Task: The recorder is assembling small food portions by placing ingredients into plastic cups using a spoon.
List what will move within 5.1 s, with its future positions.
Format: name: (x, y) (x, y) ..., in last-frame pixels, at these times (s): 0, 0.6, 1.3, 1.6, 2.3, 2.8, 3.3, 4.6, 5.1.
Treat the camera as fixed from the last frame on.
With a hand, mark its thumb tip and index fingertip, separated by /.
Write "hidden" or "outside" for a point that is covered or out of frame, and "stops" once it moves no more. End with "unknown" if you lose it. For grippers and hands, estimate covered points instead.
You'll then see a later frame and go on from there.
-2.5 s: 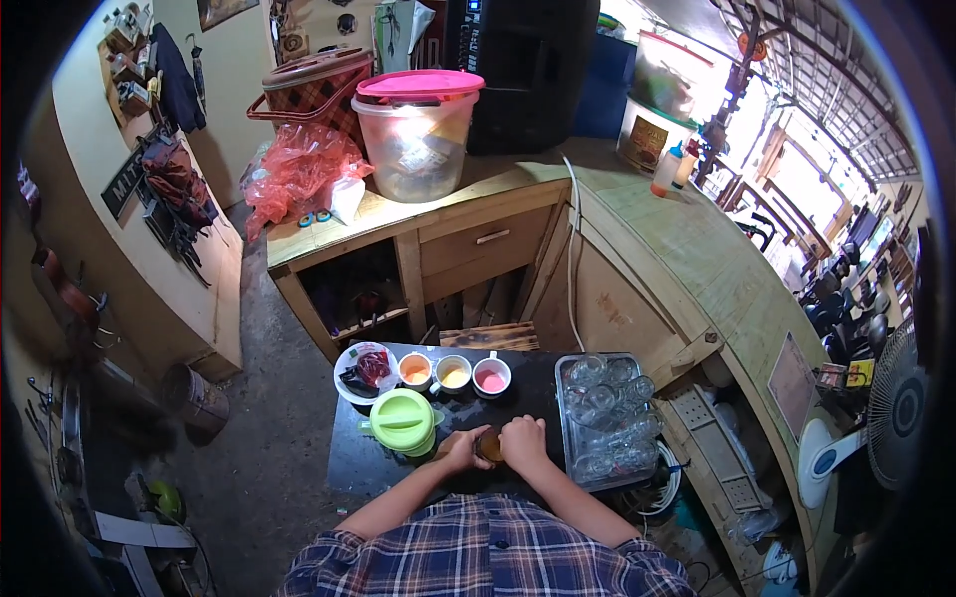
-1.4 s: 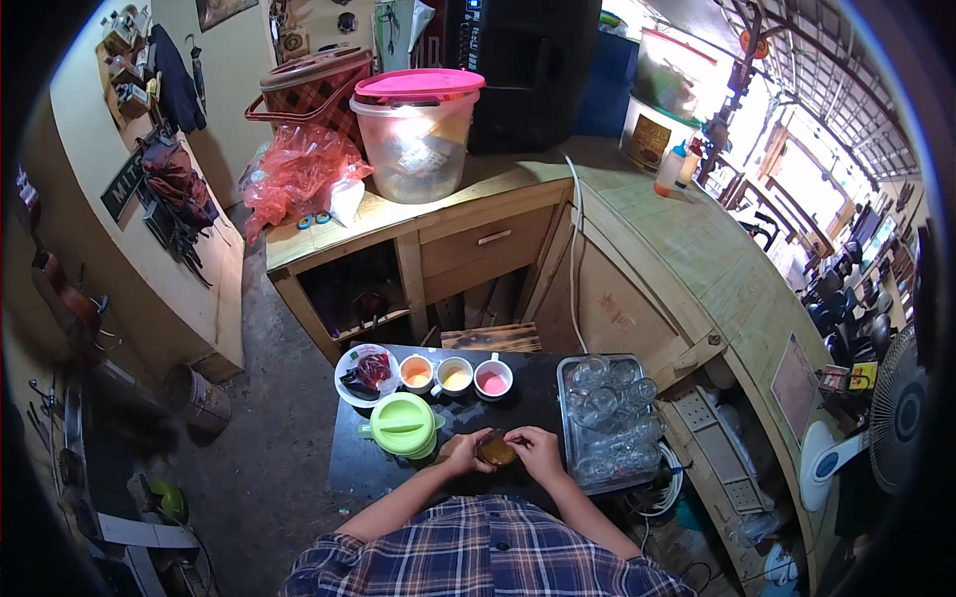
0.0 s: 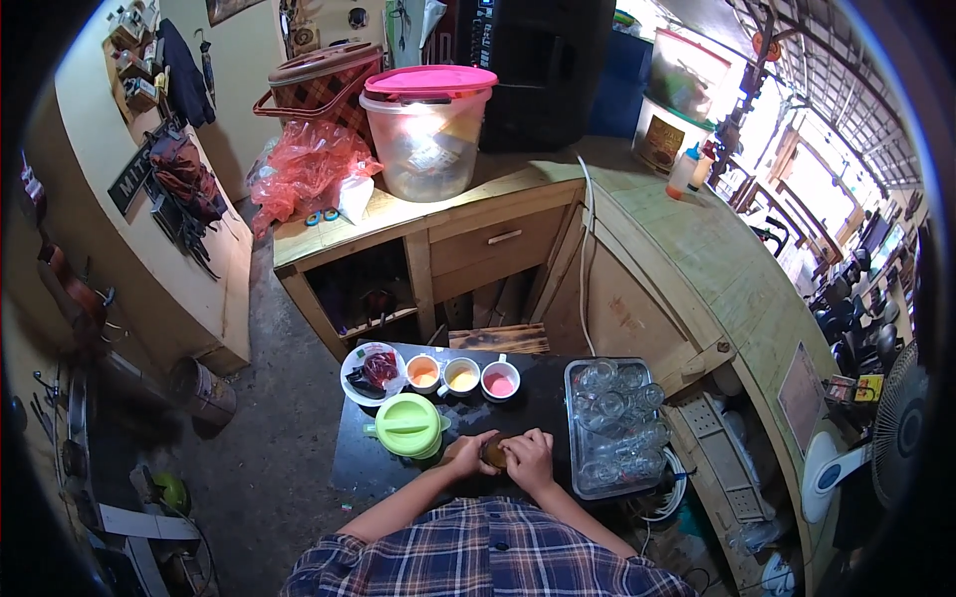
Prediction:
green lidded plastic pitcher: (408, 425) (408, 425) (408, 425) (408, 425) (408, 425) (410, 426) (412, 424) (459, 435) (462, 439)
metal spoon: (503, 448) (505, 446) (496, 444) (496, 444) (497, 444) (498, 444) (501, 444) (528, 445) (526, 445)
left hand: (496, 472)/(497, 430) (496, 471)/(496, 430) (495, 471)/(497, 430) (498, 471)/(495, 430) (435, 479)/(432, 463) (395, 426)/(389, 418) (401, 427)/(390, 408) (454, 440)/(426, 421) (458, 444)/(429, 424)
right hand: (505, 451)/(502, 445) (505, 449)/(501, 444) (504, 444)/(499, 441) (505, 443)/(501, 441) (504, 444)/(496, 438) (505, 442)/(499, 438) (508, 444)/(502, 441) (561, 435)/(557, 431) (560, 435)/(556, 432)

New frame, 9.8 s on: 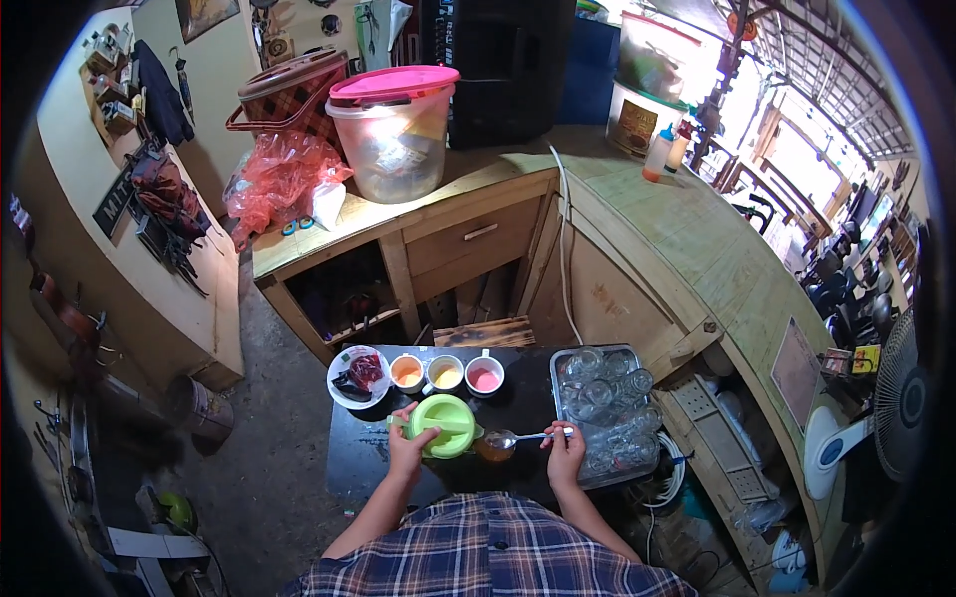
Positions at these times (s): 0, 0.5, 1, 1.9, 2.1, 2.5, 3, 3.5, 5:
left hand: (439, 431)/(411, 417) (448, 434)/(418, 419) (457, 436)/(426, 421) (444, 431)/(415, 418) (439, 430)/(410, 417) (447, 431)/(418, 418) (460, 434)/(429, 419) (444, 429)/(414, 417) (456, 433)/(425, 420)
right hand: (558, 424)/(553, 423) (537, 439)/(532, 438) (551, 427)/(547, 425) stops

